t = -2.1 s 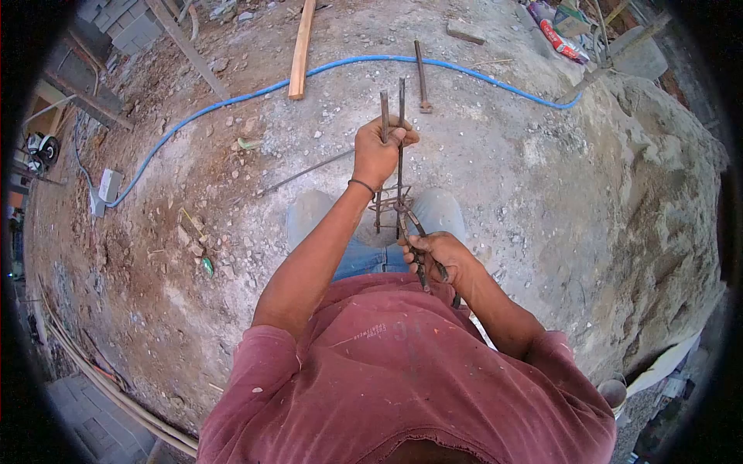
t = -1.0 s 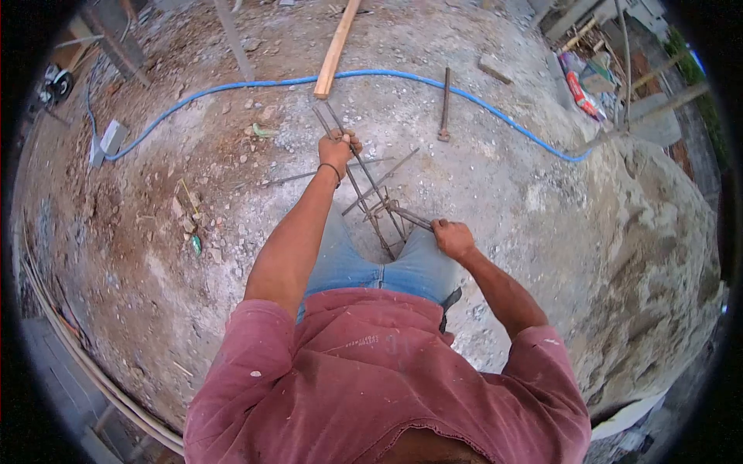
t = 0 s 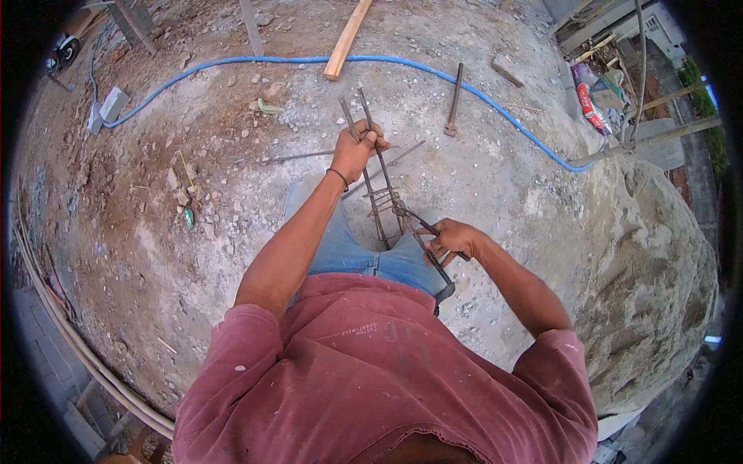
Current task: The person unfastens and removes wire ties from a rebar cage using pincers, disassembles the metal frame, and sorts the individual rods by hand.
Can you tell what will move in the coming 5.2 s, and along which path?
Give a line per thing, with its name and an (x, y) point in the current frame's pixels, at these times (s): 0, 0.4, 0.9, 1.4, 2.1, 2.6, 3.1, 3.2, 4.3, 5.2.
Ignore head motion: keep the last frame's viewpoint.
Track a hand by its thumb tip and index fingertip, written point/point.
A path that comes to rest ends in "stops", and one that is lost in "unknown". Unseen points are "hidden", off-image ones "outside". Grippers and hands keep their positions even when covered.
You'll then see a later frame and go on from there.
rebar cage with stirrups: (377, 179) (377, 179) (370, 179) (366, 176) (350, 182) (345, 179) (348, 178) (363, 178) (389, 189) (390, 194)
long-handled steel pincers: (426, 235) (426, 238) (421, 226) (416, 218) (407, 216) (405, 213) (406, 216) (404, 232) (430, 217) (437, 250)
left hand: (379, 129)/(380, 131) (379, 132)/(383, 131) (368, 129)/(372, 128) (358, 126)/(362, 126) (329, 133)/(334, 132) (326, 134)/(330, 132) (328, 134)/(330, 133) (343, 129)/(345, 130) (397, 150)/(398, 153) (401, 155)/(401, 157)
right hand: (425, 242)/(418, 234) (419, 241)/(427, 250) (426, 239)/(438, 239) (429, 229)/(435, 225) (420, 227)/(429, 223) (419, 223)/(426, 218) (421, 229)/(424, 225) (409, 248)/(415, 251) (454, 228)/(455, 225) (445, 264)/(435, 249)

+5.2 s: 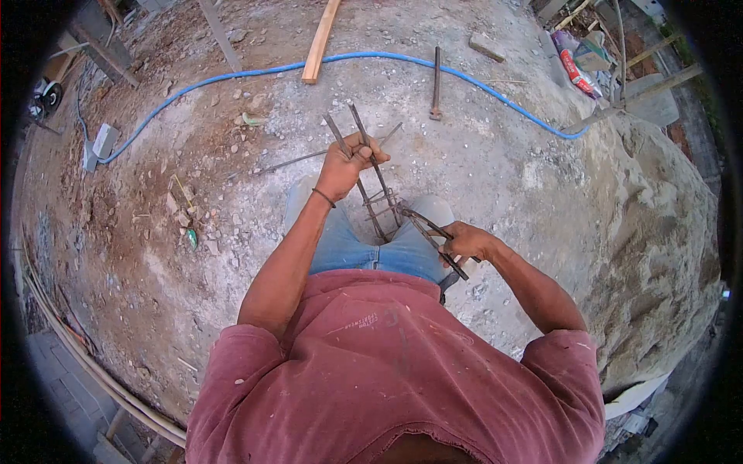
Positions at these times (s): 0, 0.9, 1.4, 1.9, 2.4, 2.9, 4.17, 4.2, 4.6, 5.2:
rebar cage with stirrups: (370, 184) (370, 185) (381, 197) (375, 188) (344, 173) (373, 192) (368, 168) (364, 167) (361, 167) (393, 143)
long-handled steel pincers: (432, 234) (422, 223) (427, 216) (422, 238) (407, 248) (380, 260) (437, 248) (444, 249) (419, 245) (401, 204)
left hand: (374, 144)/(377, 147) (373, 142)/(377, 145) (391, 167)/(394, 169) (385, 146)/(389, 147) (338, 119)/(343, 113) (374, 146)/(373, 136) (339, 119)/(341, 117) (339, 119)/(341, 117) (323, 100)/(328, 99) (412, 81)/(412, 72)
right hand: (441, 248)/(430, 234) (439, 240)/(437, 226) (438, 229)/(447, 227) (433, 262)/(422, 235) (409, 270)/(402, 240) (376, 284)/(375, 249) (425, 264)/(413, 279) (430, 265)/(419, 277) (413, 268)/(416, 262) (413, 238)/(418, 234)

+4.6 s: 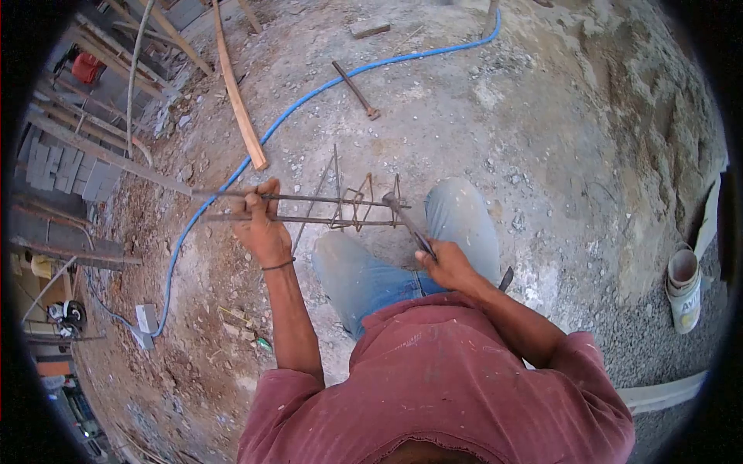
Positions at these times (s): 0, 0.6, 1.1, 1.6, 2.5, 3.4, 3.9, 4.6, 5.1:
rebar cage with stirrups: (316, 210) (297, 188) (306, 188) (313, 186) (266, 205) (260, 200) (287, 174) (267, 191) (273, 182)
long-handled steel pincers: (413, 230) (364, 213) (382, 213) (498, 155) (399, 175) (368, 226) (566, 298) (382, 210) (377, 222)
left hand: (253, 189)/(257, 184) (270, 142)/(271, 132) (292, 144)/(292, 140) (301, 140)/(295, 137) (229, 139)/(226, 134) (235, 101)/(240, 91) (268, 83)/(268, 76) (247, 89)/(248, 79) (244, 107)/(244, 93)
right hand: (421, 251)/(423, 244) (391, 231)/(396, 225) (410, 231)/(415, 224) (406, 195)/(406, 198) (397, 213)/(404, 222) (387, 249)/(400, 244) (450, 256)/(436, 240) (403, 229)/(416, 228) (401, 246)/(410, 236)

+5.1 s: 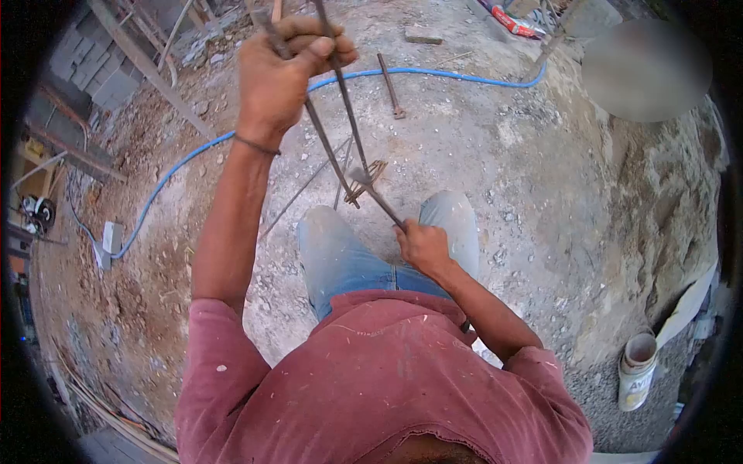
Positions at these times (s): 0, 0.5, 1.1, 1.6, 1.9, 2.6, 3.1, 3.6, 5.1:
rebar cage with stirrups: (333, 116) (313, 142) (315, 183) (364, 184) (365, 173) (367, 176) (379, 183) (418, 230) (440, 230)
long-handled steel pincers: (383, 204) (459, 203) (463, 173) (471, 213) (500, 247) (495, 358) (501, 315) (484, 268) (490, 279)
left hand: (330, 45)/(334, 34) (208, 66)/(214, 57) (204, 142)/(211, 136) (288, 184)/(284, 200) (368, 147)/(347, 135) (379, 173)/(377, 156) (376, 190)/(372, 193) (412, 242)/(407, 251) (440, 245)/(432, 249)
right hand: (399, 233)/(409, 227) (436, 213)/(435, 212) (437, 193)/(437, 195) (463, 220)/(458, 215) (493, 253)/(487, 247) (494, 355)/(484, 358) (495, 321)/(488, 324) (485, 297)/(478, 279) (491, 291)/(488, 300)

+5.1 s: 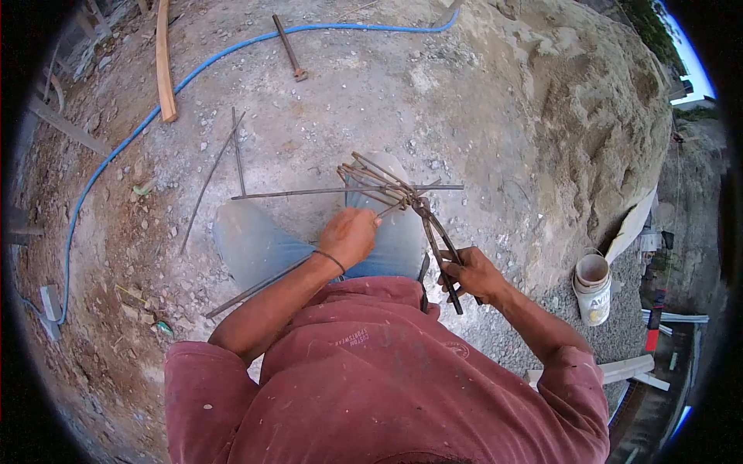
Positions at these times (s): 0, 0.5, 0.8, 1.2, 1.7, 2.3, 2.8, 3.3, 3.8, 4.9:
rebar cage with stirrups: (371, 200) (369, 197) (365, 175) (325, 150) (325, 107) (304, 104) (328, 100) (299, 118) (259, 134) (288, 140)
long-handled steel pincers: (441, 246) (442, 240) (419, 214) (417, 187) (433, 160) (385, 131) (442, 108) (495, 130) (353, 143) (426, 106)
left hand: (376, 219)/(367, 225) (371, 215)/(364, 223) (374, 189)/(367, 201) (328, 172)/(329, 198) (331, 142)/(338, 186) (321, 132)/(330, 157) (275, 107)/(246, 18) (297, 157)/(332, 60) (260, 123)/(280, 107) (318, 148)/(300, 139)
right hand: (445, 259)/(443, 268) (437, 260)/(454, 277) (407, 225)/(413, 249) (419, 216)/(430, 225) (435, 207)/(445, 241) (386, 172)/(392, 204) (466, 158)/(482, 170) (530, 186)/(541, 212) (363, 200)/(385, 230) (492, 142)/(479, 113)

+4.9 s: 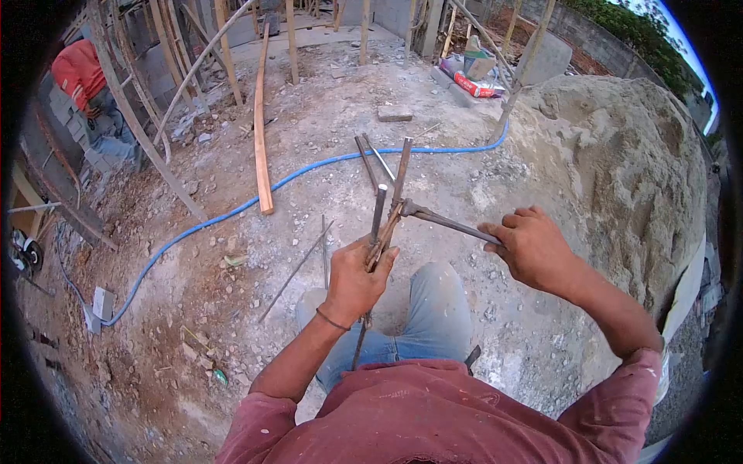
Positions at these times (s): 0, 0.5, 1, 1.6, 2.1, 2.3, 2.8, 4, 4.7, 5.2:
rebar cage with stirrups: (377, 244) (370, 250) (355, 242) (354, 238) (373, 232) (382, 234) (477, 278) (386, 245) (391, 248) (372, 241)
long-handled steel pincers: (455, 225) (448, 237) (399, 254) (379, 251) (442, 240) (459, 225) (478, 177) (459, 278) (472, 275) (436, 258)
left hand: (394, 250)/(384, 244) (387, 254)/(380, 236) (365, 248)/(365, 230) (367, 243)/(367, 227) (382, 239)/(377, 230) (391, 241)/(389, 241) (468, 295)/(465, 296) (397, 249)/(400, 237) (403, 253)/(404, 244) (380, 244)/(383, 229)
right hand: (496, 242)/(487, 225) (464, 266)/(490, 269) (398, 283)/(410, 306) (372, 271)/(374, 274) (451, 255)/(464, 276) (477, 244)/(496, 259) (500, 128)/(504, 118) (479, 306)/(456, 286) (476, 297)/(475, 302) (438, 289)/(453, 309)

